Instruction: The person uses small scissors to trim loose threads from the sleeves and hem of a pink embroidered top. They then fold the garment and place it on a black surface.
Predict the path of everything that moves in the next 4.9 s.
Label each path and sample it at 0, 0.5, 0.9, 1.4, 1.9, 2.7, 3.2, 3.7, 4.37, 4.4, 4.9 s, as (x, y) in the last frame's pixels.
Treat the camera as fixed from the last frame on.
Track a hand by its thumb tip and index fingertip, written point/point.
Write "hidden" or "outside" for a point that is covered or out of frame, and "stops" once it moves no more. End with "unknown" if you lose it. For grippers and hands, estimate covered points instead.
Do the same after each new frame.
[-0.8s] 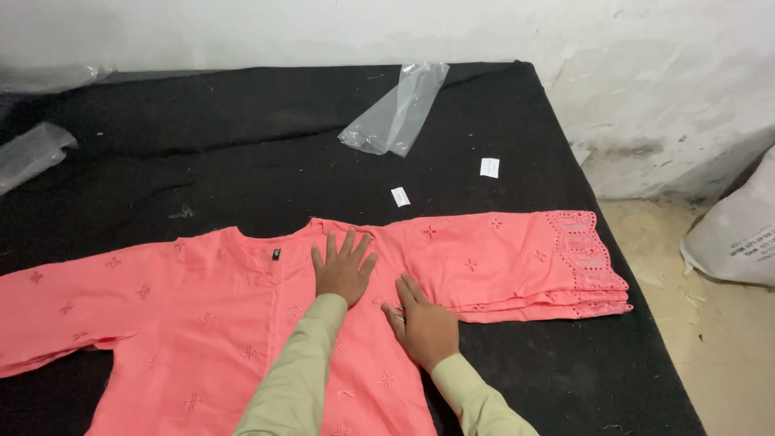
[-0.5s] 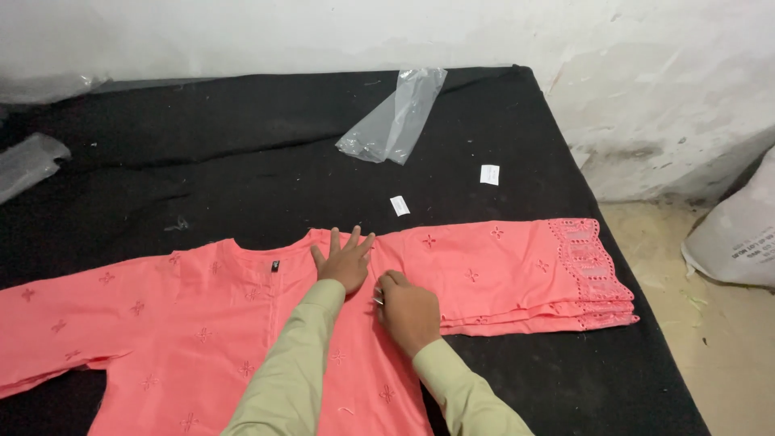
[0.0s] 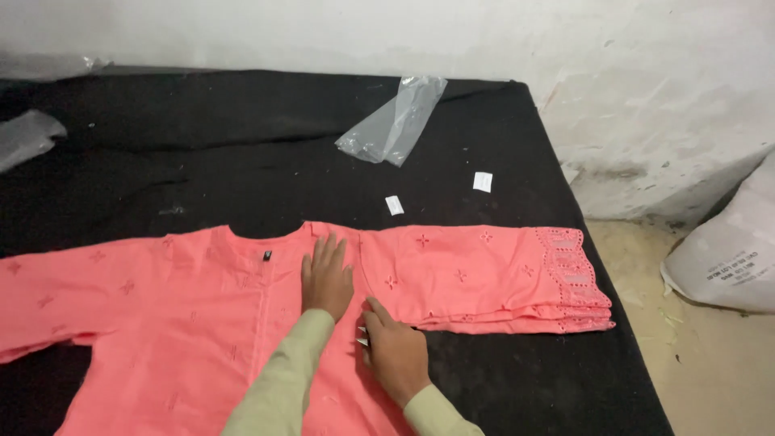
pink embroidered top: (252, 361) (259, 377) (264, 383) (261, 388) (260, 390) (250, 401) (251, 397) (254, 395) (254, 395) (254, 395) outside
small thread scissors: (362, 337) (372, 352) (392, 380) (417, 419) outside outside outside (384, 401) outside outside outside
left hand: (349, 272)/(344, 245) (190, 409)/(152, 391) outside outside outside outside outside (121, 404)/(98, 374) outside/(189, 400) outside/(189, 397) outside
right hand: (368, 339)/(370, 321) (371, 354)/(371, 328) (383, 378)/(403, 356) (401, 424)/(430, 423) outside outside outside (355, 400)/(398, 363) outside outside outside

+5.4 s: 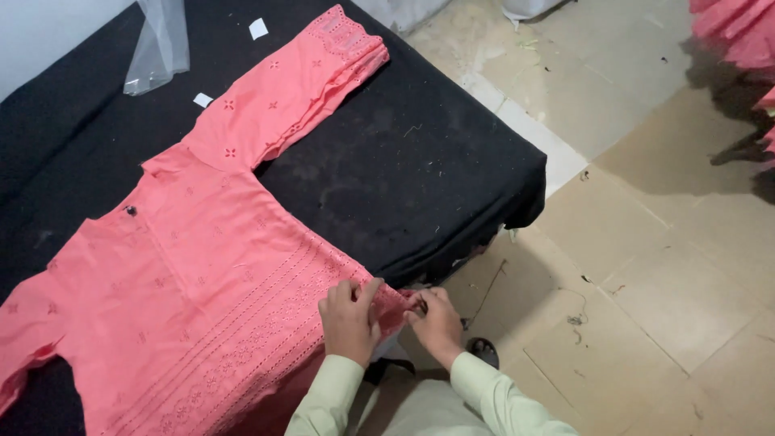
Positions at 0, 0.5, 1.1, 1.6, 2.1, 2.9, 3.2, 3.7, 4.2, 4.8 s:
pink embroidered top: (188, 294) (191, 297) (194, 298) (188, 309) (186, 303) (187, 314) (183, 318) (188, 316) stops
small thread scissors: (419, 306) (430, 297) (428, 290) (439, 308) (442, 307) (431, 319) (448, 325) (446, 351) (460, 331) (487, 314)
left hand: (364, 318)/(380, 283) (399, 331)/(404, 320) (410, 301)/(407, 302) (424, 311)/(429, 324) (421, 299)/(425, 304) (408, 312)/(405, 329) (397, 314)/(400, 324) (394, 326)/(390, 341) (412, 329)/(420, 332) (463, 338)/(448, 353)
right hand: (408, 314)/(412, 307) (416, 299)/(417, 299) (412, 299)/(419, 292) (420, 312)/(416, 305) (424, 314)/(422, 313) (420, 325)/(423, 327) (428, 328)/(432, 338) (428, 350)/(438, 364) (442, 328)/(445, 346) (475, 310)/(461, 303)

